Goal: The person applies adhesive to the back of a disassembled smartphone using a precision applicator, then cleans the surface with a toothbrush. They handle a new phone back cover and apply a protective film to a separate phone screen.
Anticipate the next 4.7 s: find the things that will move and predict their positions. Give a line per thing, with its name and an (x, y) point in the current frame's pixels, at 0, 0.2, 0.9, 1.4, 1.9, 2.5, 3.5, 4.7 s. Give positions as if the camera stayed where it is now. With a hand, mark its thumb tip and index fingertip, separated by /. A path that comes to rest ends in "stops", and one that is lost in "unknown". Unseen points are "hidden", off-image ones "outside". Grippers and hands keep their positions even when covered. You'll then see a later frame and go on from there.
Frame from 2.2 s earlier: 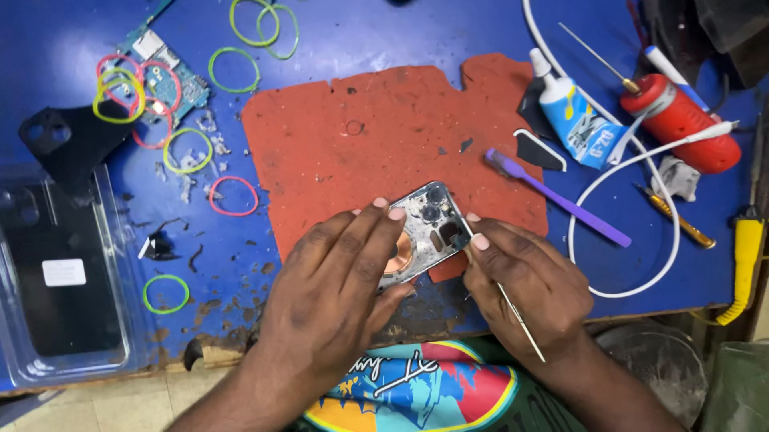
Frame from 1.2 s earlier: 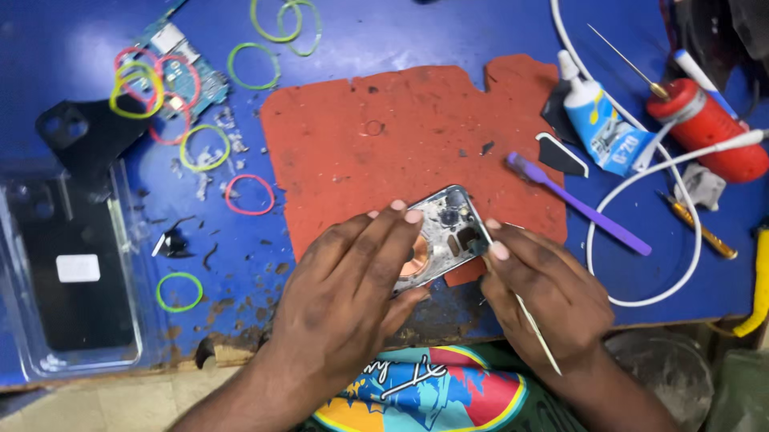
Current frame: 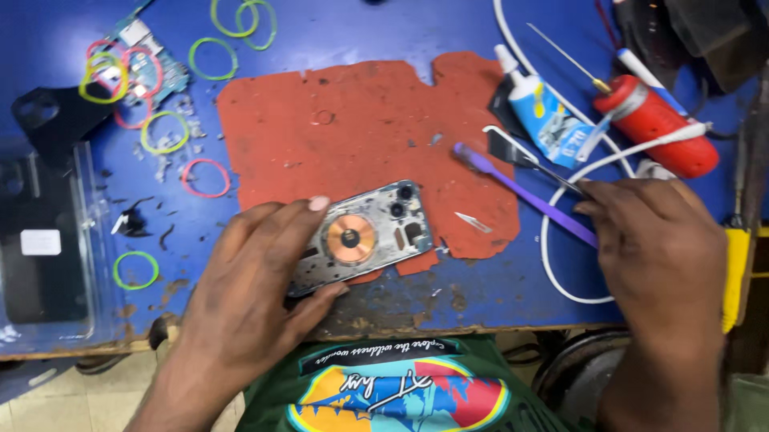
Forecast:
disassembled smartphone: (348, 241) (349, 232) (341, 219) (343, 232) (330, 226) (334, 226) stops
metal tweezers: (572, 187) (568, 197) (562, 199) stops
red rotary tool with needle tip: (656, 126) (656, 126) (586, 200) (534, 254) (494, 254) (496, 255) stops
left hand: (337, 289)/(314, 200) (346, 281)/(299, 191) (357, 292)/(308, 213) (370, 305)/(330, 219) (393, 272)/(377, 187) (394, 275)/(379, 190) (396, 278)/(383, 194) (393, 273)/(384, 196)
right hand: (590, 207)/(592, 184) (614, 199)/(629, 188) (542, 192)/(582, 144) (495, 263)/(543, 228) (457, 260)/(488, 221) (460, 263)/(489, 221) (463, 269)/(494, 222) (471, 262)/(498, 227)

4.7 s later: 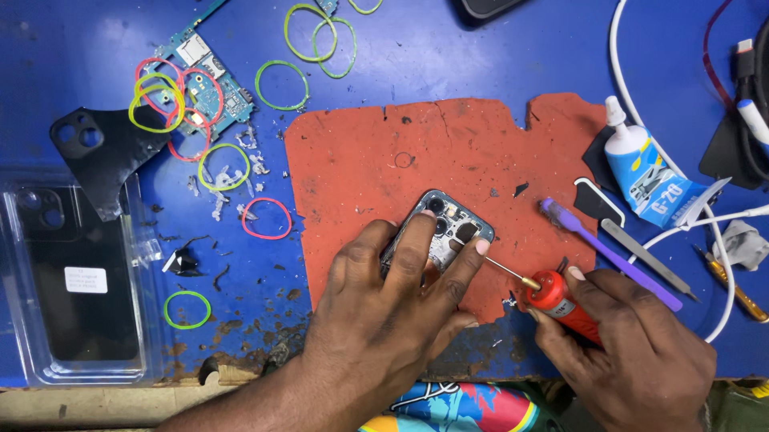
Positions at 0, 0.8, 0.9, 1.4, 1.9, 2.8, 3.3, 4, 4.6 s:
red rotary tool with needle tip: (573, 310) (568, 307) (567, 307) (561, 305) (558, 304) (551, 310) (543, 326) (543, 326) (539, 314)
left hand: (471, 325)/(479, 250) (472, 327)/(477, 252) (471, 327)/(478, 252) (468, 326)/(472, 250) (468, 327)/(470, 253) (464, 326)/(467, 250) (462, 327)/(465, 253) (459, 328)/(460, 257) (453, 339)/(459, 257)
right hand: (539, 308)/(581, 283) (531, 314)/(570, 283) (532, 314)/(571, 284) (533, 312)/(570, 281) (527, 312)/(564, 278) (522, 317)/(557, 288) (514, 318)/(549, 295) (513, 323)/(553, 297) (509, 312)/(548, 284)

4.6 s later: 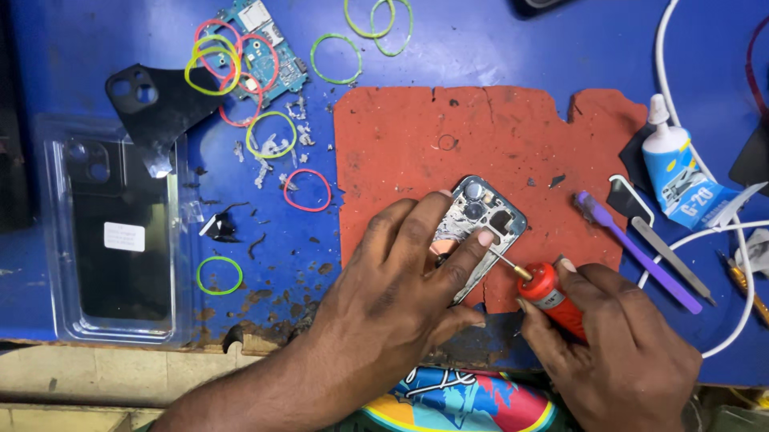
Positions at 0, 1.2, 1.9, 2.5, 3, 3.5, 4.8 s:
disassembled smartphone: (446, 251) (442, 248) (404, 246) stops
red rotary tool with needle tip: (559, 306) (637, 302) (634, 284) (627, 272) (621, 292) (610, 303) (613, 295)
left hand: (473, 325)/(486, 240) (466, 307)/(468, 207) (434, 299)/(465, 217) (435, 302)/(463, 214) (430, 303)/(467, 230) (431, 294)/(460, 243) (427, 299)/(455, 250)
right hand: (527, 303)/(570, 276) (589, 292)/(649, 270) (603, 286)/(645, 254) (597, 284)/(626, 247) (591, 289)/(625, 260) (574, 309)/(614, 277) (584, 297)/(611, 268)

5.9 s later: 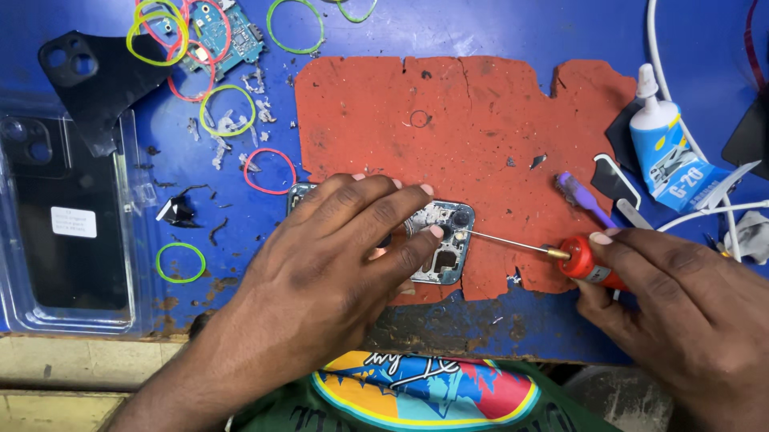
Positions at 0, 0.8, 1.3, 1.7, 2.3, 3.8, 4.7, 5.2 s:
disassembled smartphone: (380, 234) (370, 219) (368, 214) (373, 213) (372, 214) (396, 222) (396, 227) (398, 234)
red rotary tool with needle tip: (607, 266) (629, 249) (614, 253) (616, 256) (613, 256) (629, 310) (604, 313) (579, 324)
left hand: (398, 291)/(428, 238) (393, 282)/(428, 242) (389, 277)/(426, 247) (388, 278)/(426, 246) (391, 279)/(424, 248) (401, 276)/(442, 233) (411, 278)/(444, 238) (410, 285)/(445, 240)
right hand: (586, 264)/(604, 240) (594, 252)/(622, 222) (592, 250)/(598, 222) (592, 254)/(602, 224) (588, 252)/(599, 227) (600, 301)/(627, 270) (572, 306)/(607, 276) (554, 310)/(591, 283)

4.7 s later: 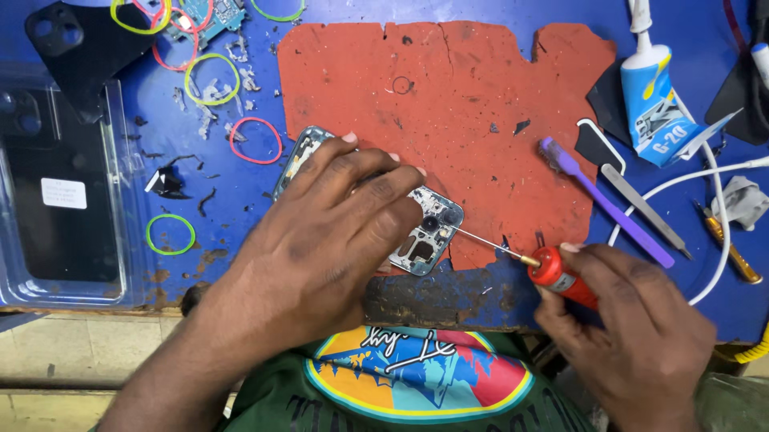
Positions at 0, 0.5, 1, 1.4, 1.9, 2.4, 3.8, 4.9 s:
disassembled smartphone: (367, 202) (370, 210) (369, 211) (368, 211) (366, 213) (366, 212) (367, 211) (359, 216)
red rotary tool with needle tip: (577, 286) (553, 297) (556, 288) (558, 278) (558, 275) (568, 265) (572, 273) (577, 261)
left hand: (385, 253)/(413, 209) (385, 262)/(414, 211) (389, 264)/(413, 211) (390, 266)/(409, 217) (386, 260)/(405, 220) (390, 253)/(405, 218) (391, 254)/(403, 216) (389, 280)/(451, 228)
right hand: (548, 281)/(577, 247) (530, 286)/(562, 255) (533, 278)/(563, 248) (531, 272)/(560, 243) (528, 270)/(558, 240) (536, 260)/(562, 236) (543, 263)/(571, 245) (545, 259)/(574, 236)

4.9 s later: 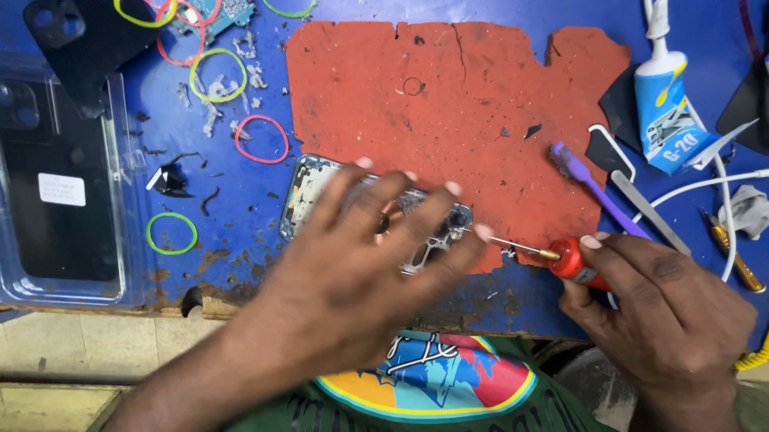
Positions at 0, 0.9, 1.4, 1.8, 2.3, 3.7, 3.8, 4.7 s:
red rotary tool with needle tip: (597, 271) (599, 267) (598, 270) (600, 269) (598, 271) (649, 280) (648, 279) (647, 299)
left hand: (403, 284)/(469, 234) (445, 287)/(490, 229) (443, 287)/(487, 232) (444, 291)/(490, 229) (446, 288)/(490, 232) (411, 282)/(452, 236) (423, 281)/(454, 232) (402, 282)/(409, 183)
right hand: (564, 267)/(595, 245) (571, 263)/(594, 241) (569, 266)/(594, 241) (565, 263)/(595, 240) (564, 270)/(593, 244) (606, 275)/(657, 264) (604, 274)/(656, 264) (610, 298)/(676, 263)

